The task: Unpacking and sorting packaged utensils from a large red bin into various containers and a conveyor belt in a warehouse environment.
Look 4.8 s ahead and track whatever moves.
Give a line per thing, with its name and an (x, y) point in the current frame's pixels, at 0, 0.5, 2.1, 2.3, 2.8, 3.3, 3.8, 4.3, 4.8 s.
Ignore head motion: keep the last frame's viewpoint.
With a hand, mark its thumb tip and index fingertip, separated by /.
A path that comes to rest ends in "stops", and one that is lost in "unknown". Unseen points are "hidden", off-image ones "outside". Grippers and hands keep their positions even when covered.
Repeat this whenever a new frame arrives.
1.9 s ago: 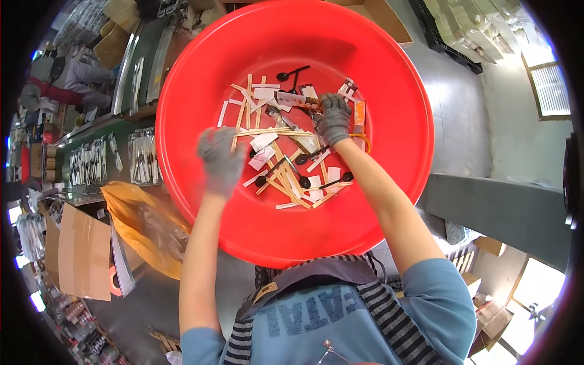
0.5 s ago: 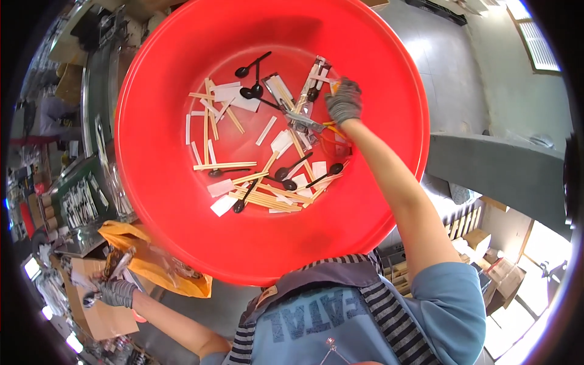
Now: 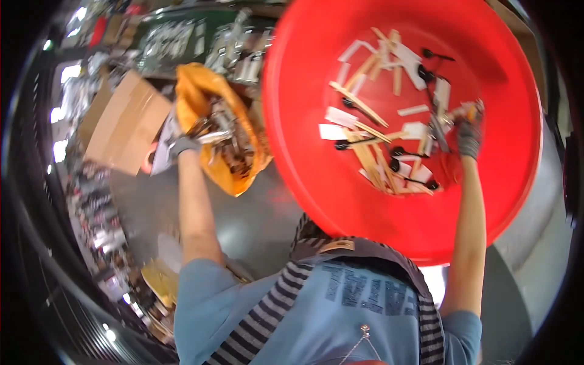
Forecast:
clear utensil packet with orange label: (469, 112) (354, 107) (464, 207) (438, 200) (453, 164) (418, 141) (415, 134) (398, 146) (439, 150)
utensil packet with black and orange print: (206, 139) (230, 117) (494, 116) (418, 100) (405, 110) (397, 120) (398, 120) (394, 139) (406, 164)
left hand: (186, 110)/(195, 110) (192, 104)/(196, 96) (318, 125)/(322, 117) (197, 116)/(192, 101) (402, 74)/(420, 69) (405, 85)/(422, 82) (406, 92)/(420, 82) (397, 82)/(397, 85) (311, 19)/(320, 24)
right hand: (469, 118)/(473, 111) (335, 130)/(338, 106) (486, 167)/(472, 164) (440, 160)/(433, 151) (440, 160)/(446, 149) (404, 147)/(409, 134) (400, 138)/(400, 132) (387, 149)/(388, 139) (420, 145)/(415, 140)

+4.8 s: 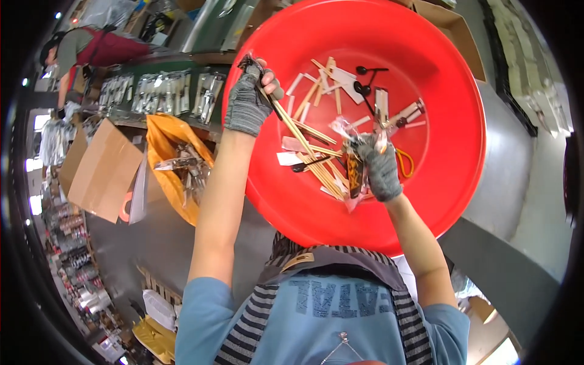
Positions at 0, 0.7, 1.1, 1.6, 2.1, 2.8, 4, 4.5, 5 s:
clear utensil packet with orange label: (380, 146) (372, 131) (354, 151) (332, 146) (385, 141) (374, 126) (340, 125) (342, 134) (322, 137)
utensil packet with black and orange print: (353, 166) (348, 145) (289, 137) (312, 134) hidden hidden hidden hidden hidden
clear packet with chopsticks and black spoon: (404, 117) (404, 117) (404, 117) (404, 117) (404, 117) (409, 107) (375, 92) (353, 120) (334, 125)
clear packet with chopsticks and napkin: (381, 106) (381, 106) (381, 106) (381, 106) (381, 106) (381, 106) (361, 85) (339, 107) (334, 121)
pair of wooden chopsticks: (294, 130) (326, 161) stops
left hand: (254, 62)/(261, 65) (296, 99)/(301, 99) (291, 113)/(294, 112) (335, 150)/(326, 140) (166, 159)/(148, 162) (357, 121)/(354, 109) (314, 88)/(308, 72) (311, 108)/(308, 94) (306, 119)/(301, 115)
right hand: (361, 146)/(356, 143) (356, 123)/(349, 125) (359, 99)/(344, 107) (346, 112)/(343, 104) (395, 124)/(396, 124) (411, 99)/(411, 99) (403, 114)/(400, 112) (378, 140)/(375, 139) (353, 162)/(364, 157)

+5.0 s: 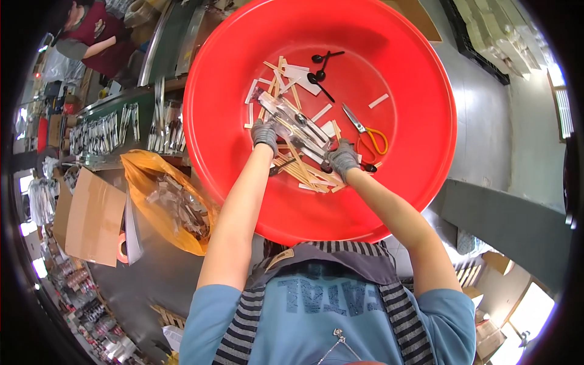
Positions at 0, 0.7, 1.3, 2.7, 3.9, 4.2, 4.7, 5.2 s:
orange-handled scissors: (364, 132) (364, 132) (364, 132) (364, 132) hidden hidden (348, 132) (330, 138)
clear utensil packet with orange label: (292, 135) (310, 110) hidden hidden hidden hidden hidden hidden
clear packet with chopsticks and black spoon: (297, 120) (286, 114) (284, 104) (191, 121) hidden hidden (205, 139) (283, 170)
clear packet with chopsticks and napkin: (299, 116) (288, 126) (284, 121) hidden hidden hidden hidden hidden
left hand: (272, 121)/(267, 119) (269, 105)/(259, 107) (272, 98)/(269, 94) (262, 163)/(262, 164) (302, 155)/(298, 155) (278, 150)/(278, 153) (265, 148)/(267, 145) (269, 143)/(271, 138)
right hand: (328, 153)/(339, 145) (315, 106)/(317, 106) (300, 111)/(304, 108) (278, 27)/(288, 25) (135, 202)/(133, 199) (155, 143)/(152, 139) (354, 149)/(362, 138) (341, 148)/(342, 124)

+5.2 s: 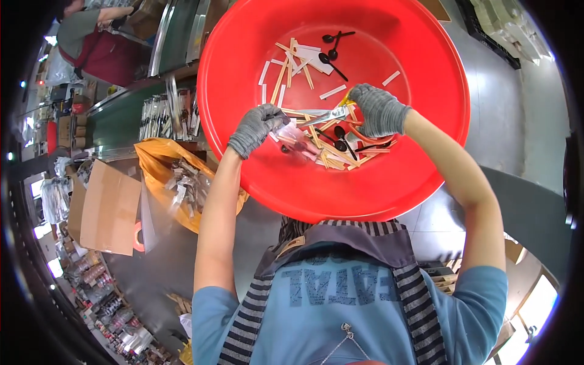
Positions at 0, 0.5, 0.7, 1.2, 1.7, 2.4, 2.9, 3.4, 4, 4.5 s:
orange-handled scissors: (342, 115) (331, 128) (332, 130) (330, 130) (326, 129) (331, 145) (380, 99) stops
clear packet with chopsticks and black spoon: (297, 140) (304, 148) (306, 151) (305, 152) (305, 148) (310, 132) hidden hidden hidden hidden
crumpled wrapper with orange label: hidden hidden hidden hidden hidden hidden (317, 174) (330, 164) (308, 100) (136, 129)
left hand: (282, 122)/(284, 117) (295, 129)/(294, 124) (298, 131)/(296, 127) (297, 134)/(297, 128) (295, 136)/(294, 130) (278, 143)/(277, 134) (212, 163)/(196, 158) (288, 149)/(278, 142) (350, 120)/(305, 73) (139, 123)/(112, 104)
right hand: (353, 124)/(353, 101) (343, 143)/(345, 118) (348, 142)/(348, 119) (348, 143)/(350, 119) (343, 141)/(344, 117) (351, 148)/(357, 136) (355, 113)/(353, 112) (323, 151)/(320, 143) (309, 133)/(308, 84) (335, 50)/(334, 38)

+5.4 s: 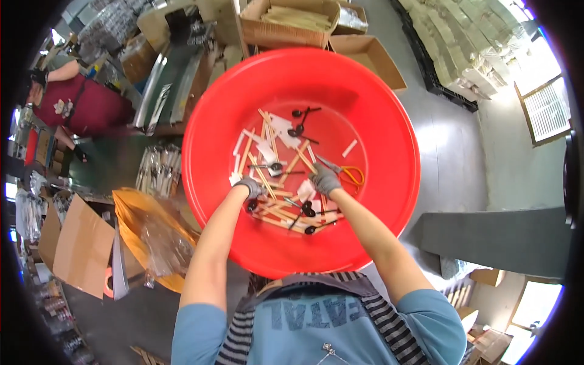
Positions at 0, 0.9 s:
pair of wooden chopsticks: (308, 162) (349, 165)
left hand: (267, 190)/(262, 185) (251, 181)/(251, 170)
right hand: (311, 174)/(313, 170) (344, 180)/(349, 181)

